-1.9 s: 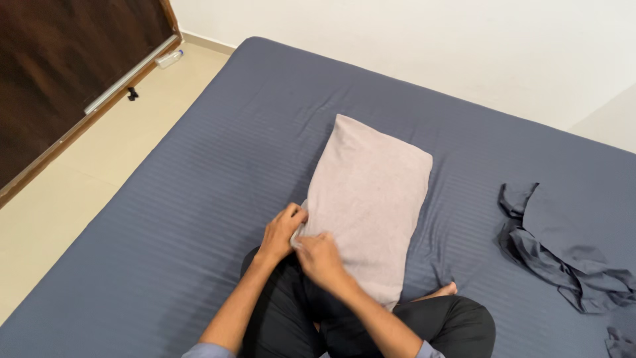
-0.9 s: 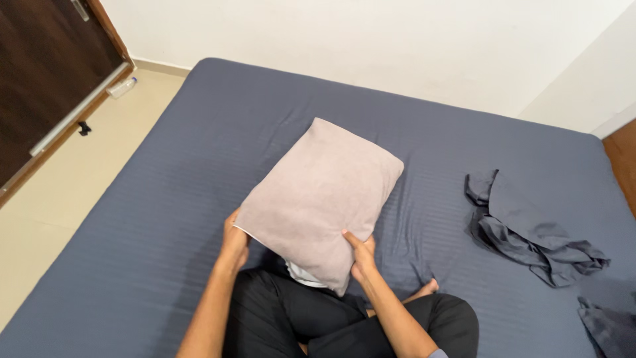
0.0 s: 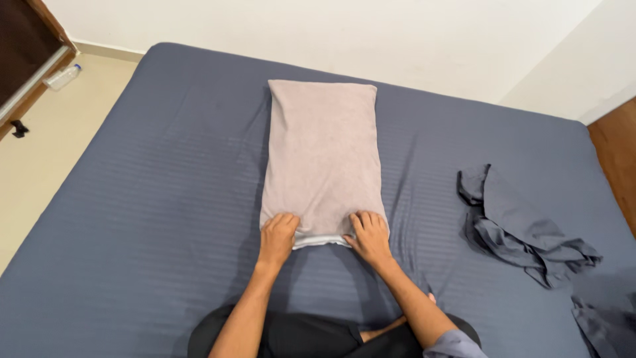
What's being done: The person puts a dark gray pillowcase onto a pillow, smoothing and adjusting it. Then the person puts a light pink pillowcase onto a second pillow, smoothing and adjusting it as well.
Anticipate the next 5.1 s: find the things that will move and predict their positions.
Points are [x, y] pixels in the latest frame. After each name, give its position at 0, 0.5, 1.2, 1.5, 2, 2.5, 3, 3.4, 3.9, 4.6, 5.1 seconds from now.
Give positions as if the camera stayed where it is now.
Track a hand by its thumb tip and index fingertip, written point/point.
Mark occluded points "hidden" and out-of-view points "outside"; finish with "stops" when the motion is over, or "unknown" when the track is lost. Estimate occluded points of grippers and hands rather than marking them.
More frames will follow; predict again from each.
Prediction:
pillow in light pink pillowcase: [323, 161] [340, 161] [349, 184] [345, 193] [341, 172] [341, 172] [349, 210] [337, 284] [337, 284] [337, 284] [338, 240]
left hand: [291, 226]/[295, 223] [280, 228]/[285, 216] [277, 253]/[284, 248] [305, 260]/[295, 247] [354, 197]/[343, 162] [350, 203]/[333, 174] [301, 223]/[275, 217] [278, 346]/[245, 308] [354, 259]/[340, 221] [332, 275]/[305, 246] [310, 228]/[274, 190]
right hand: [348, 238]/[351, 214] [368, 246]/[360, 244] [414, 265]/[407, 258] [406, 274]/[405, 263] [351, 194]/[360, 170] [358, 199]/[359, 184] [414, 239]/[419, 243] [424, 352]/[441, 335] [350, 233]/[352, 215] [366, 271]/[387, 248] [385, 242]/[413, 213]

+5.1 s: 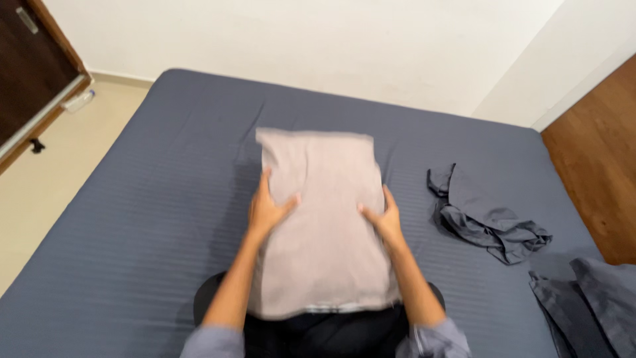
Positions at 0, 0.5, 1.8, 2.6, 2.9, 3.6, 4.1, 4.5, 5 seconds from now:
pillow in light pink pillowcase: [322, 221] [308, 168] [322, 178] [326, 191] [331, 192] [306, 160] [307, 163] [303, 167] [299, 176]
left hand: [297, 199]/[266, 170] [292, 230]/[297, 199] [291, 223]/[295, 215] [270, 252]/[268, 244] [300, 198]/[280, 189] [262, 190]/[258, 198] [260, 198]/[252, 205] [261, 191]/[252, 193] [245, 195]/[241, 193]
right hand: [359, 208]/[382, 188] [337, 229]/[340, 209] [348, 258]/[345, 252] [353, 206]/[369, 207] [357, 201]/[369, 198] [363, 202]/[360, 205] [373, 211]/[378, 211] [343, 216]/[343, 203] [347, 221]/[347, 221]

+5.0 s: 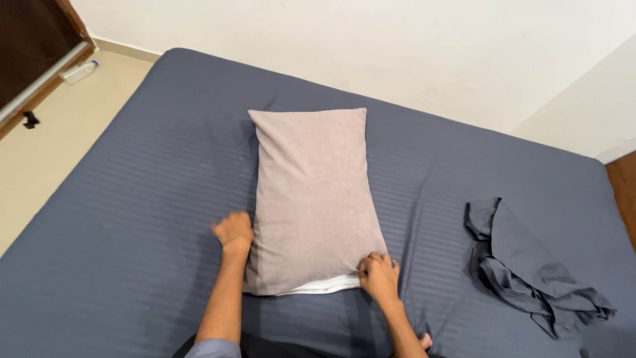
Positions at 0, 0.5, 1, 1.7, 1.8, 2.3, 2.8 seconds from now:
left hand: [247, 225]/[244, 221] [327, 175]/[310, 149] [270, 229]/[257, 223] [377, 281]/[370, 275] [384, 277]/[376, 270] [379, 269]/[376, 267] [378, 273]/[377, 273]
right hand: [362, 270]/[363, 270] [359, 276]/[363, 272] [355, 278]/[366, 263] [393, 261]/[388, 263] [390, 261]/[386, 262] [381, 261]/[385, 256] [383, 261]/[388, 252]

